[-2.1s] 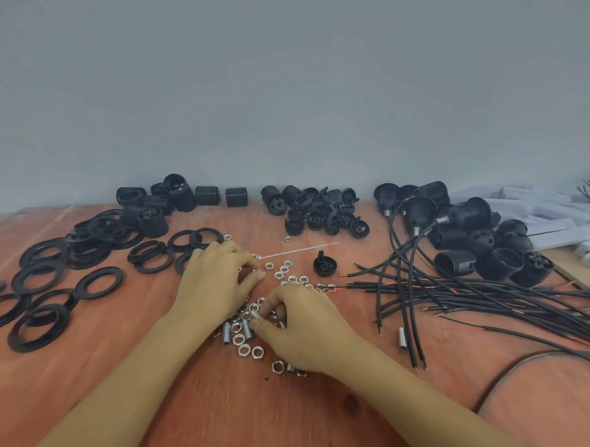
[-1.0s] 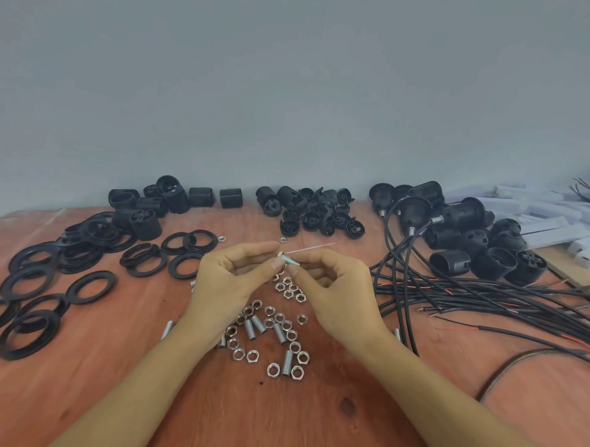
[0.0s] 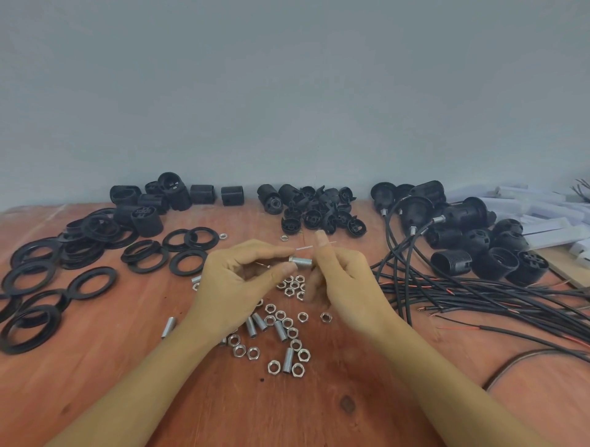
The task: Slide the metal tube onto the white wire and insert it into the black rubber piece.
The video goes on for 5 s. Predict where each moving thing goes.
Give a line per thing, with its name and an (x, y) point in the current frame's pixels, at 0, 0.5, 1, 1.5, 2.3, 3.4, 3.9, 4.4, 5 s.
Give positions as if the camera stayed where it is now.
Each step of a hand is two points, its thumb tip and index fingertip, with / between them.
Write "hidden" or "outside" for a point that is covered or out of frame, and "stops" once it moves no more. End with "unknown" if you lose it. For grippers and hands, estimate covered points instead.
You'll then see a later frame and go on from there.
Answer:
threaded metal tube: (301, 262) (297, 261) (298, 264) (295, 264) (295, 267) (262, 246) (277, 254) (282, 258) (285, 257)
silver hex nut: (291, 261) (288, 260) (290, 264) (288, 262) (289, 265) (268, 245) (279, 254) (284, 259) (288, 257)
black socket cap: (356, 229) (356, 229) (356, 229) (356, 229) (356, 229) (350, 222) (291, 255) (294, 262) (300, 257)
left hand: (293, 269)/(296, 250) (291, 268)/(290, 251) (291, 270)/(293, 250) (289, 272)/(287, 248) (291, 274)/(291, 248) (266, 251)/(265, 235) (269, 250)/(275, 247) (278, 261)/(283, 252) (285, 264)/(287, 250)
right hand: (312, 234)/(297, 277) (303, 240)/(299, 274) (301, 244)/(293, 287) (297, 246)/(292, 284) (298, 248)/(292, 291) (353, 232)/(345, 216) (291, 255)/(288, 237) (297, 260)/(297, 245) (308, 240)/(308, 288)

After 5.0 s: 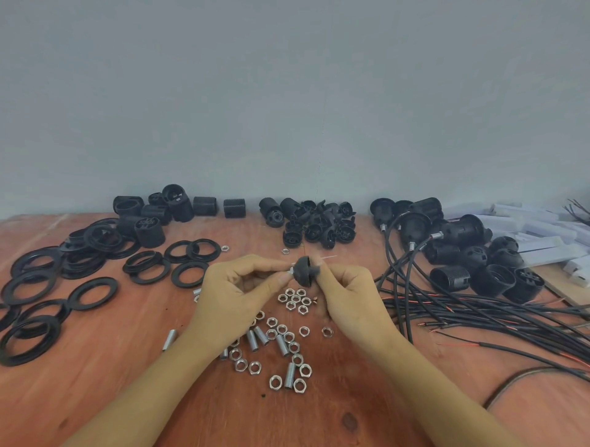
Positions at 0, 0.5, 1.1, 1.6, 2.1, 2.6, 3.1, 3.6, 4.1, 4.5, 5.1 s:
threaded metal tube: (289, 271) (291, 277) (290, 282) (302, 287) (273, 259) (261, 258) (264, 259) (261, 253) (269, 261) (267, 260) (271, 267)
silver hex nut: (292, 271) (293, 278) (292, 283) (304, 287) (275, 258) (263, 258) (265, 259) (264, 252) (272, 260) (270, 260) (273, 268)
black socket cap: (304, 271) (301, 281) (302, 284) (315, 287) (285, 255) (274, 257) (277, 259) (275, 247) (284, 257) (282, 259) (284, 270)
black two-core cable: hidden hidden hidden hidden hidden hidden hidden (342, 273) (343, 281) (338, 283) (337, 290)
left hand: (288, 278)/(291, 264) (287, 281)/(292, 269) (285, 284)/(291, 274) (303, 287)/(306, 275) (271, 263)/(274, 252) (255, 255)/(262, 251) (259, 257)/(265, 253) (259, 256)/(268, 245) (266, 264)/(275, 252) (266, 264)/(277, 252) (267, 263)/(279, 260)
right hand: (312, 254)/(311, 302) (307, 262)/(288, 284) (306, 270)/(305, 302) (316, 257)/(333, 315) (347, 242)/(346, 265) (356, 282)/(362, 283) (347, 260)/(353, 263) (317, 253)/(310, 246) (315, 269)/(312, 272) (311, 273)/(311, 289) (306, 279)/(307, 292)

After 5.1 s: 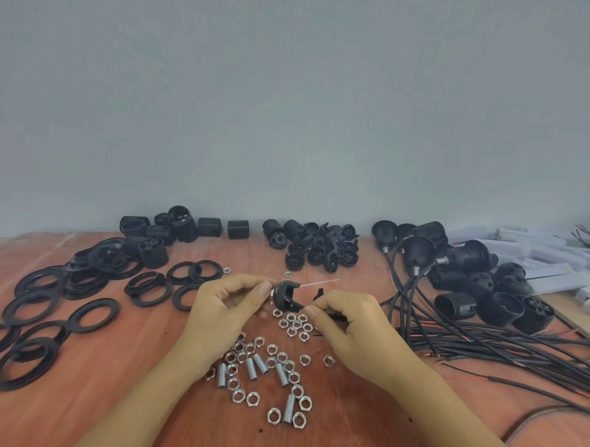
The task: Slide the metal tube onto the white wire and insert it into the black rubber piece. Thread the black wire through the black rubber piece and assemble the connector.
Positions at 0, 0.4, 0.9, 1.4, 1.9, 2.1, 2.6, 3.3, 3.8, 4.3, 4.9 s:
black socket cap: (285, 297) (287, 304) (296, 308) (289, 300) (285, 286) (306, 310) (288, 292) (301, 308) (287, 317) (275, 314) (268, 310)
black two-core cable: (338, 317) (336, 319) (339, 316) (323, 307) (312, 291) (317, 309) (306, 294) (193, 317) (199, 354) (196, 357) (187, 353)
left hand: (268, 288)/(280, 285) (273, 291)/(282, 292) (285, 305)/(291, 301) (279, 304)/(277, 296) (268, 300)/(277, 276) (270, 316)/(297, 293) (276, 299)/(290, 277) (329, 317)/(309, 300) (303, 307)/(301, 319) (296, 302)/(298, 314) (298, 298)/(292, 308)
right hand: (307, 305)/(308, 318) (305, 310)/(307, 323) (313, 309)/(320, 327) (328, 296)/(326, 310) (329, 296)/(324, 315) (315, 308)/(307, 317) (322, 291)/(318, 311) (308, 306)/(309, 315) (309, 306)/(312, 279) (309, 298)/(304, 298) (302, 297)/(300, 302)

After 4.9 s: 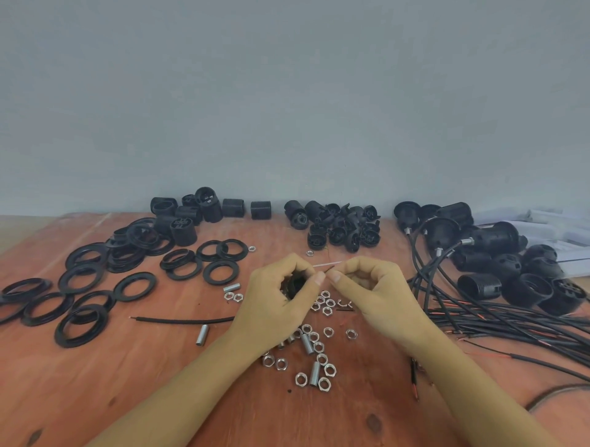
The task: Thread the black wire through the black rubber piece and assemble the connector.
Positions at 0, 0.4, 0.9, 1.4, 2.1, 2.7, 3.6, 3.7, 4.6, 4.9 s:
black socket cap: (294, 285) (280, 276) (270, 274) (270, 272) (276, 279) (280, 283) (288, 288) stops
black two-core cable: (221, 321) (215, 318) (210, 317) (203, 316) (215, 312) (221, 310) (229, 310) stops
black cylindrical socket body: (261, 210) (261, 210) (256, 212) (289, 207) (363, 254) (358, 260) (349, 275) (347, 276) (339, 278) (341, 276)
left hand: (323, 274)/(316, 284) (303, 261)/(296, 274) (288, 257)/(285, 269) (292, 255)/(294, 261) (306, 261)/(304, 267) (310, 270)/(308, 277) (314, 266)/(311, 278) (316, 268)/(314, 279) (316, 269)/(315, 278) (318, 271)/(318, 274)
right hand: (326, 273)/(325, 278) (284, 200)/(286, 208) (253, 218)/(259, 200) (284, 201)/(285, 182) (366, 234)/(346, 242) (367, 233)/(340, 249) (354, 246)/(329, 273) (352, 247)/(320, 274) (351, 245)/(322, 271) (353, 247)/(330, 257)

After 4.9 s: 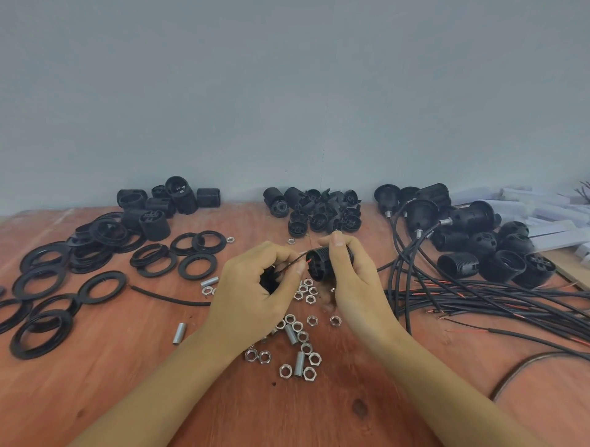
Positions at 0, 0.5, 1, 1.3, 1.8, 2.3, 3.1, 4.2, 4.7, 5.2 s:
black socket cap: (269, 279) (269, 279) (269, 281) (274, 284) (273, 283) (274, 288) (277, 292) (276, 282) (284, 287) (278, 285)
black two-core cable: (205, 304) (207, 308) (208, 308) (210, 308) (212, 307) (214, 311) (216, 312) (212, 308) (213, 310) (217, 314)
black cylindrical socket body: (323, 264) (323, 266) (322, 267) (326, 273) (328, 273) (328, 277) stops
left hand: (299, 260)/(299, 263) (301, 259)/(304, 259) (300, 262)/(304, 260) (305, 264)/(307, 264) (309, 265)/(308, 270) (305, 267)/(310, 271) (307, 272)/(311, 276) (312, 268)/(314, 265) (316, 273)/(316, 275) (311, 263)/(315, 265)
right hand: (333, 233)/(311, 244) (328, 237)/(311, 249) (330, 237)/(309, 253) (325, 233)/(332, 270) (338, 233)/(328, 272) (332, 237)/(330, 273) (333, 249)/(338, 274) (330, 238)/(318, 273) (333, 236)/(323, 276) (331, 241)/(315, 275)

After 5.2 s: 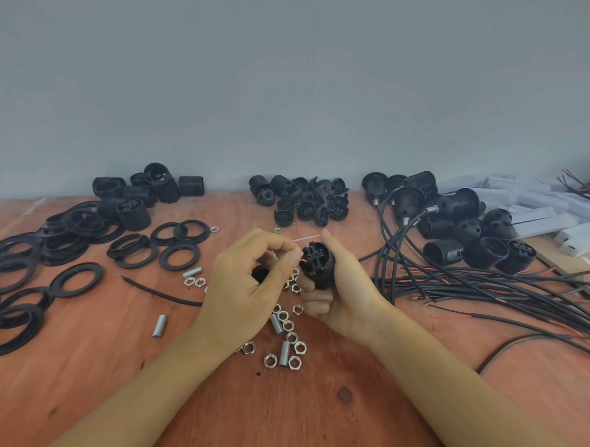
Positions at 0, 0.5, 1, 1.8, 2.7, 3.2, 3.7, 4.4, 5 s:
black socket cap: (261, 274) (265, 275) (266, 275) (267, 277) (265, 281) (268, 294) (256, 267) (255, 270) (278, 256)
black two-core cable: (197, 304) (194, 301) (194, 301) (194, 304) (195, 303) (197, 302) (190, 296) (188, 301) (183, 294)
black cylindrical socket body: (318, 265) (318, 262) (318, 262) (313, 265) (312, 265) (310, 270) (313, 256) (309, 267) (323, 243)
left hand: (295, 251)/(299, 252) (299, 257)/(300, 260) (298, 258)/(301, 262) (296, 261)/(296, 266) (291, 264)/(295, 268) (290, 270)/(295, 272) (291, 250)/(292, 256) (286, 258)/(290, 273) (299, 278)/(293, 232)
right hand: (317, 229)/(301, 263) (328, 221)/(309, 262) (330, 222)/(310, 262) (324, 223)/(319, 264) (326, 225)/(316, 263) (325, 228)/(316, 262) (323, 223)/(313, 246) (320, 234)/(316, 255) (339, 216)/(323, 215)

